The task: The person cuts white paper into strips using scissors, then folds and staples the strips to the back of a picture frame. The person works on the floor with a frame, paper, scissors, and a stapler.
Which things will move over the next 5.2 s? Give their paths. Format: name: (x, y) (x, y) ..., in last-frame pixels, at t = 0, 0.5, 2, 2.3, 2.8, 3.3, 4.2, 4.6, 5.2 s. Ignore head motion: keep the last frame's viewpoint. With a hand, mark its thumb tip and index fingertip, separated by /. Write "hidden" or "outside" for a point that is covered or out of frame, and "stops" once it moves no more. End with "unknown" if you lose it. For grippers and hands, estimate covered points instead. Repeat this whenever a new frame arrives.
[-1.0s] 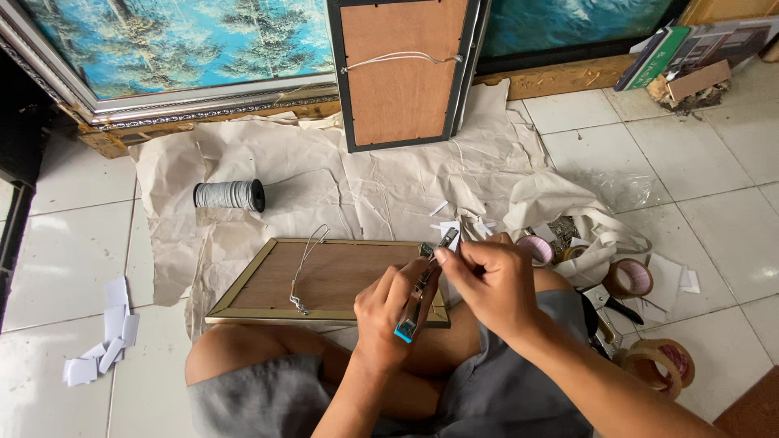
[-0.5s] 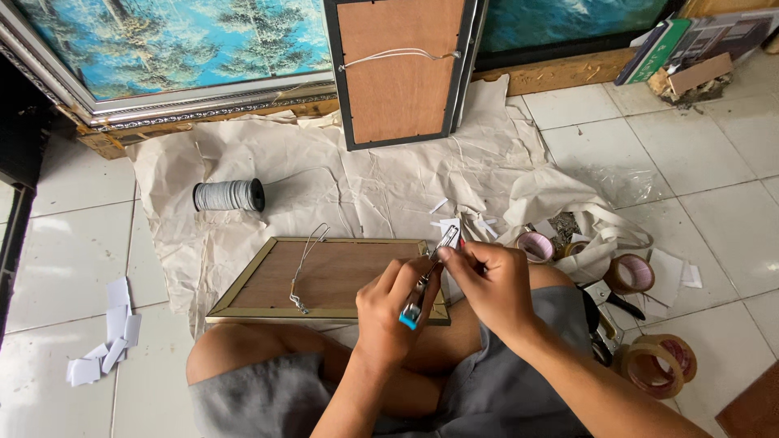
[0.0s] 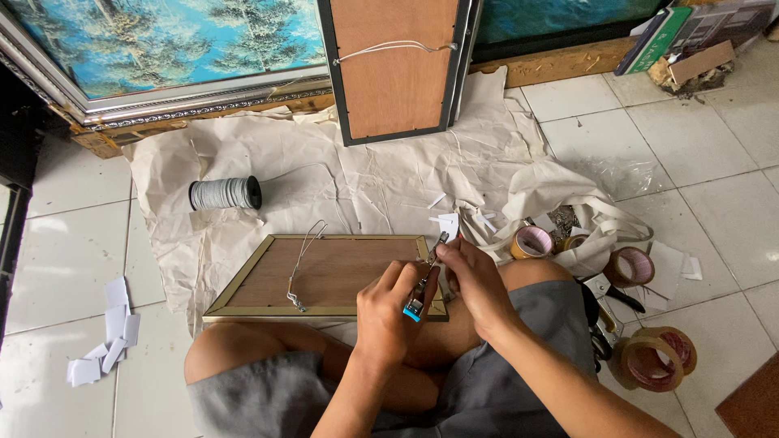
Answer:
metal stapler with blue tips: (425, 279) (420, 275) (480, 300) (474, 260) (467, 215) (465, 217) (475, 255) (455, 279) (446, 286)
gold picture frame: (329, 277) (329, 277) (354, 268) (336, 236) (335, 198) (334, 205) (330, 242) (336, 270) (329, 270)
folded white paper strip: hidden hidden (450, 303) (432, 245) (434, 190) (434, 198) (438, 252) (436, 311) (436, 302)
left hand: (432, 271)/(422, 278) (423, 285)/(414, 268) (421, 301)/(426, 301) (411, 251)/(422, 237) (433, 196)/(412, 185) (440, 203)/(415, 197) (430, 257)/(435, 247) (417, 308)/(435, 298) (416, 306)/(429, 298)
right hand: (440, 249)/(450, 264) (427, 261)/(419, 255) (460, 305)/(460, 306) (454, 249)/(450, 244) (456, 192)/(460, 188) (446, 212)/(448, 188) (460, 237)/(464, 216) (451, 294)/(449, 267) (453, 288)/(424, 266)

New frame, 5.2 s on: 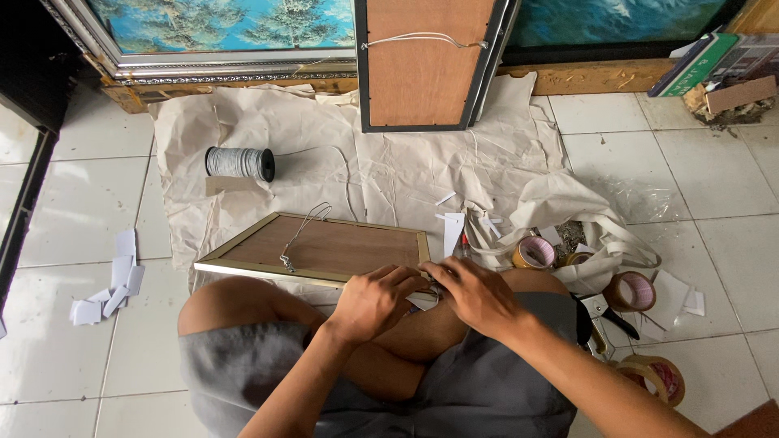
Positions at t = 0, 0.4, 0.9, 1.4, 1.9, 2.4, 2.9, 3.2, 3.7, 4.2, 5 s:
metal stapler with blue tips: (438, 282) (438, 283) (455, 268) (478, 208) (481, 192) (463, 220) (459, 224) (447, 228) (420, 257) (448, 226) (430, 275)
gold picture frame: (324, 249) (322, 249) (313, 227) (318, 187) (334, 181) (338, 188) (327, 191) (312, 207) (312, 224) (312, 196) (318, 178)
folded white paper strip: (425, 296) (421, 293) (418, 258) (428, 208) (434, 189) (428, 198) (428, 199) (424, 241) (417, 271) (417, 220) hidden
left hand: (405, 297)/(419, 291) (408, 289)/(416, 285) (411, 263)/(418, 250) (432, 203)/(425, 195) (432, 181)/(431, 176) (432, 190)/(436, 182) (432, 199)/(430, 190) (420, 245)/(415, 232) (411, 273)/(404, 261) (409, 223)/(403, 195) (429, 169)/(394, 141)
right hand: (445, 286)/(419, 260) (437, 292)/(424, 264) (415, 276)/(432, 220) (448, 203)/(446, 196) (454, 188)/(446, 178) (445, 185)/(451, 198) (436, 205)/(444, 193) (428, 259)/(432, 208) (413, 276)/(407, 248) (425, 227)/(428, 213) (403, 249)/(407, 243)

